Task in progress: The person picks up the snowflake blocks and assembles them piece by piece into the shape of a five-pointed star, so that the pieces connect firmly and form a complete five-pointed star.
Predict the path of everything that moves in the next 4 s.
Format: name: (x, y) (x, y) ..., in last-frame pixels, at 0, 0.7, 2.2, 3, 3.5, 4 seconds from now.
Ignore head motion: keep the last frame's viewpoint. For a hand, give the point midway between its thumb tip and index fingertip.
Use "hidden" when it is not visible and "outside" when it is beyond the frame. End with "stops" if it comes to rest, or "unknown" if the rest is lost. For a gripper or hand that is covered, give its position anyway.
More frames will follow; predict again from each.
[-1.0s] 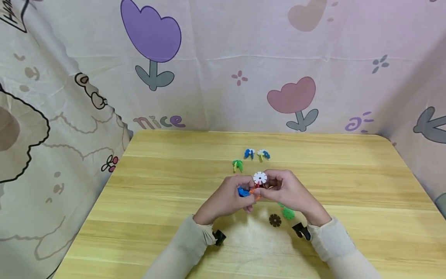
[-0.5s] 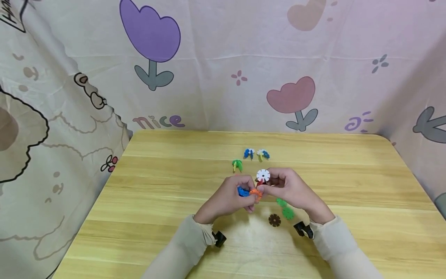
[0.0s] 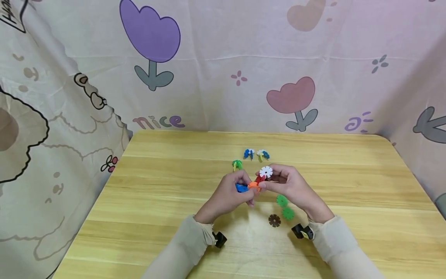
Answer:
multicolored snowflake block assembly: (254, 185) (252, 184) (247, 183) (245, 197) (231, 188) (230, 189)
pink snowflake disc: (248, 209) (248, 209) (248, 209) (248, 209) (248, 209) (237, 181)
left hand: (251, 193) (252, 191) (245, 174) (245, 186) (230, 177) (224, 172)
right hand: (256, 184) (253, 184) (250, 185) (245, 196) (257, 180) (236, 184)

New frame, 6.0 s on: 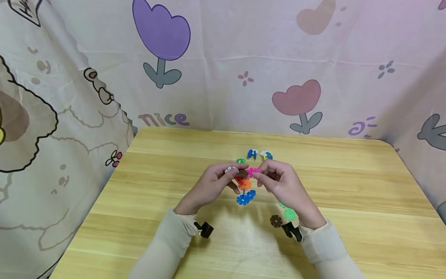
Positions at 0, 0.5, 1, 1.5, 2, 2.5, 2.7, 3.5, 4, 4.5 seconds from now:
multicolored snowflake block assembly: (244, 184) (247, 186) (249, 185) (253, 190) (235, 184) (235, 193) (237, 194) (241, 194) (247, 195) (243, 193)
pink snowflake disc: (253, 172) (255, 172) (256, 174) (252, 174) (234, 171) (236, 178) (237, 180) (241, 181) (247, 182) (241, 179)
white, yellow and blue snowflake piece: (266, 156) (266, 156) (266, 156) (266, 156) (266, 156) (266, 156) (266, 156) (272, 155) (259, 167) (255, 166)
left hand: (239, 170) (241, 168) (243, 170) (247, 177) (230, 173) (231, 178) (232, 180) (237, 181) (246, 188) (241, 187)
right hand: (251, 179) (254, 180) (254, 181) (250, 179) (272, 167) (267, 152) (261, 153) (265, 159) (253, 174) (251, 172)

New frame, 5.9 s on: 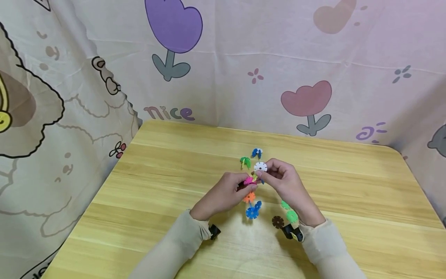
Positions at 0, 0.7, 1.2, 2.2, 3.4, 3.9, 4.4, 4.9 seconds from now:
white, yellow and blue snowflake piece: (259, 169) (259, 168) (259, 166) (262, 170) (248, 165) (243, 164) (244, 168) (241, 171)
left hand: (249, 192) (251, 191) (252, 189) (254, 187) (243, 158) (239, 166) (241, 168) (246, 170)
right hand: (255, 174) (255, 171) (258, 168) (259, 166) (251, 188) stops

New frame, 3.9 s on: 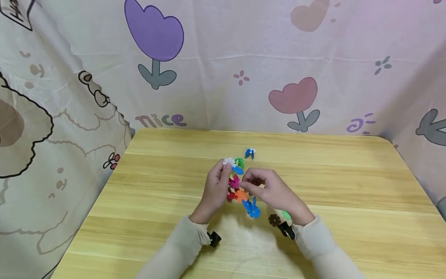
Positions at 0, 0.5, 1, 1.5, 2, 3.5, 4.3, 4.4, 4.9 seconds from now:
multicolored snowflake block assembly: (238, 191) (242, 191) (243, 192) (239, 191) (239, 192) (244, 198) (252, 197) (253, 196) (259, 201)
pink snowflake disc: (235, 182) (239, 184) (239, 186) (235, 183) (234, 184) (240, 190) (247, 191) (249, 190) (254, 197)
white, yellow and blue snowflake piece: (231, 166) (233, 169) (229, 172) (225, 169) (224, 168) (234, 174) (241, 176) (241, 175) (240, 185)
light green snowflake disc: (280, 201) (280, 201) (280, 201) (280, 201) (282, 201) (250, 178) (256, 178) (257, 176) (255, 180)
left hand: (229, 167) (231, 169) (236, 171) (232, 169) (232, 168) (234, 171) (241, 172) (242, 171) (249, 184)
right hand: (238, 189) (240, 190) (241, 190) (256, 178) (276, 204) (251, 183) stops

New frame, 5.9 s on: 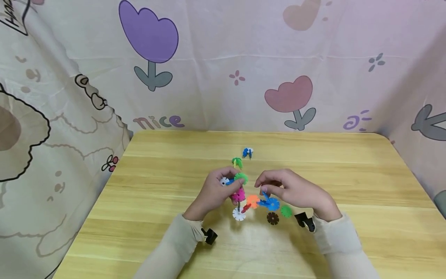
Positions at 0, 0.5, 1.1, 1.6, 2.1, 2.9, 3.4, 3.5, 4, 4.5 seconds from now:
multicolored snowflake block assembly: (244, 198) (232, 194) (225, 202) (230, 203) (232, 204) (234, 207) stops
pink snowflake disc: (239, 195) (225, 190) (219, 198) (224, 200) (227, 201) (228, 204) (230, 204) stops
white, yellow and blue snowflake piece: (226, 182) (214, 176) (209, 183) (215, 184) (218, 185) (220, 188) (221, 189) stops
light green snowflake disc: (240, 179) (228, 172) (223, 180) (228, 182) (232, 184) stops
green and yellow snowflake piece: (237, 163) (237, 163) (235, 163) (238, 163) (239, 169) (242, 172) (244, 175) stops
left hand: (240, 184) (226, 176) (221, 184) (226, 187) (230, 188) (231, 191) (233, 195) (234, 196) stops
right hand: (255, 191) (255, 187) (236, 166) (241, 170) (240, 183) (242, 175) (238, 183) stops

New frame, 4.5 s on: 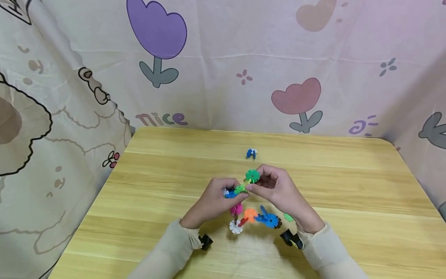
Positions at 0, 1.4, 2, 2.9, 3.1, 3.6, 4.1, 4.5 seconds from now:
multicolored snowflake block assembly: (242, 211) (242, 197) (247, 193) (244, 199) stops
pink snowflake disc: (236, 208) (236, 196) (243, 193) (239, 201) (241, 201) (241, 200) (242, 201) (243, 203)
white, yellow and blue snowflake piece: (229, 194) (222, 185) (232, 188) (229, 201) (231, 201) (231, 198) (232, 200) (232, 202)
light green snowflake disc: (240, 189) (234, 178) (241, 180) (233, 190) (235, 190) (234, 187) (236, 189) (236, 190)
green and yellow snowflake piece: (252, 178) (240, 163) (247, 164) (230, 172) (230, 172) (227, 170) (230, 173) (230, 174)
left hand: (242, 200) (236, 184) (232, 177) (235, 174) (236, 176) (233, 174) (236, 178) (237, 179)
right hand: (244, 188) (246, 189) (250, 188) (245, 192) (245, 191) (250, 191) (257, 188) (275, 177)

